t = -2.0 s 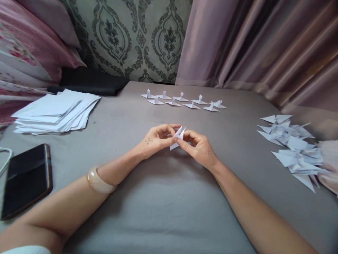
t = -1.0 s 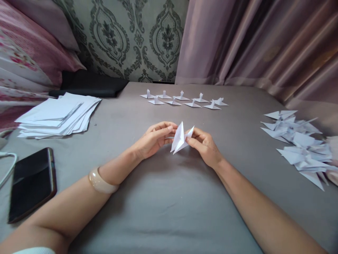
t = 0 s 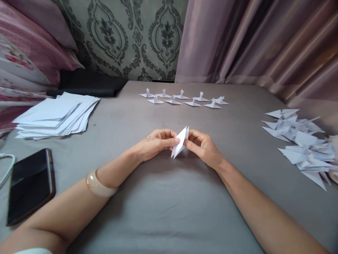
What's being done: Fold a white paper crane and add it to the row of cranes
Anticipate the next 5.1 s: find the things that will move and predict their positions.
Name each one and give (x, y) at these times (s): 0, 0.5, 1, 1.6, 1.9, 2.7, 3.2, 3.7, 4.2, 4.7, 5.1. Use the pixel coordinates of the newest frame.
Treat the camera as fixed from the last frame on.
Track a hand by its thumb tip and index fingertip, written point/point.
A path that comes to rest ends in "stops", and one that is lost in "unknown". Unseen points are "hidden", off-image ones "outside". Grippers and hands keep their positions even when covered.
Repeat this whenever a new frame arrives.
white paper crane: (180, 142) (181, 139) (183, 136) (181, 133) (180, 134) (182, 145) (182, 147) (183, 148) (178, 141) stops
left hand: (181, 140)/(179, 143) (181, 137)/(178, 138) (183, 141)/(182, 137) (181, 135)/(181, 134) (181, 136)/(181, 137) (185, 143)/(182, 145) (185, 145)/(184, 147) (186, 146)/(183, 150) (181, 137)/(180, 141) (174, 140)/(176, 140) (170, 146)/(179, 144)
right hand: (182, 141)/(182, 141) (180, 138)/(182, 139) (182, 135)/(184, 137) (180, 136)/(182, 140) (178, 139)/(181, 141) (183, 135)/(182, 139) (184, 133)/(181, 135) (184, 131)/(180, 138) (181, 135)/(180, 136) (182, 139)/(182, 139) (188, 147)/(181, 143)

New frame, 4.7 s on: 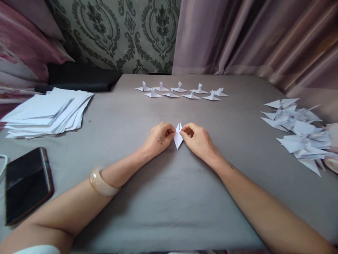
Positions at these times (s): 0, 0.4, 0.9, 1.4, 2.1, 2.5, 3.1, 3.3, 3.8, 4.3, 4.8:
left hand: (174, 134)/(175, 134) (170, 140)/(178, 137) (174, 139)/(178, 138) (174, 134)/(174, 137) (175, 133)/(173, 136) (175, 133)/(174, 136) (172, 136)/(177, 138) (171, 143)/(176, 141) (168, 141)/(170, 143) (185, 144)/(179, 140) (178, 138)/(176, 142)
right hand: (182, 133)/(181, 133) (188, 141)/(180, 137) (186, 136)/(179, 138) (185, 135)/(183, 139) (184, 133)/(185, 139) (184, 133)/(186, 139) (186, 135)/(181, 136) (188, 141)/(180, 139) (193, 143)/(184, 141) (198, 138)/(187, 133) (196, 135)/(190, 129)

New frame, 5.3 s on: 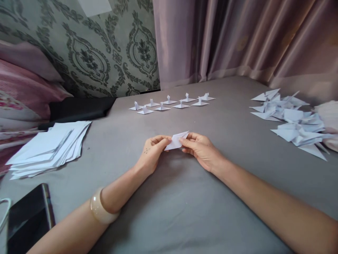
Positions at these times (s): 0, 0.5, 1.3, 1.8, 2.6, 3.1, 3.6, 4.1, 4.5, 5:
left hand: (173, 139)/(174, 141) (174, 146)/(175, 148) (175, 149)/(178, 147) (174, 146)/(176, 148) (175, 142)/(174, 147) (176, 144)/(173, 148) (174, 144)/(173, 145) (175, 148)/(179, 150) (168, 150)/(175, 150) (170, 150)/(175, 150)
right hand: (179, 139)/(179, 139) (180, 144)/(182, 137) (187, 151)/(181, 147) (183, 144)/(182, 148) (182, 141)/(186, 146) (181, 141)/(187, 146) (182, 142)/(186, 143) (186, 144)/(178, 144) (189, 148)/(178, 145) (189, 151)/(177, 151)

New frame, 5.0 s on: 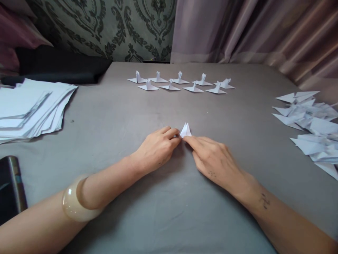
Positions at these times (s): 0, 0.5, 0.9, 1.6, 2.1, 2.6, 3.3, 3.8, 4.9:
white paper crane: (186, 131) (188, 132) (188, 136) (188, 138) (187, 140) (185, 136) (186, 137) (187, 138) (187, 141)
left hand: (175, 142)/(180, 142) (172, 138)/(181, 140) (169, 137)/(177, 139) (179, 141)/(185, 129) (182, 141)/(187, 133) (185, 137)/(182, 137) (185, 141)/(185, 132) (191, 140)/(186, 134) (189, 135)/(187, 138)
right hand: (198, 148)/(183, 144) (203, 136)/(200, 122) (199, 140)/(191, 130) (189, 143)/(191, 121) (188, 143)/(189, 122) (190, 137)/(186, 124) (205, 126)/(205, 115) (202, 129)/(202, 118) (191, 132)/(191, 137)

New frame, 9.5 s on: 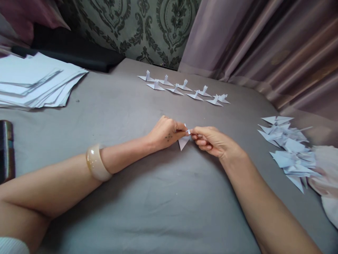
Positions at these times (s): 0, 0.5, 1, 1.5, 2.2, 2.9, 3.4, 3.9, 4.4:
white paper crane: (185, 138) (185, 138) (185, 138) (186, 137) (187, 137) (187, 137) (186, 132) (184, 128) (186, 133)
left hand: (188, 133)/(184, 138) (188, 133)/(184, 138) (189, 133)/(187, 138) (190, 133)/(187, 135) (190, 133)/(187, 134) (191, 132)/(188, 134) (181, 130)/(178, 131) (174, 125)/(179, 124) (178, 133)/(182, 124)
right hand: (190, 133)/(195, 135) (190, 134)/(196, 136) (189, 135)/(198, 136) (194, 131)/(198, 135) (193, 133)/(191, 132) (193, 132)/(191, 133) (192, 133)/(192, 133) (195, 132)/(191, 132) (189, 134)/(187, 134)

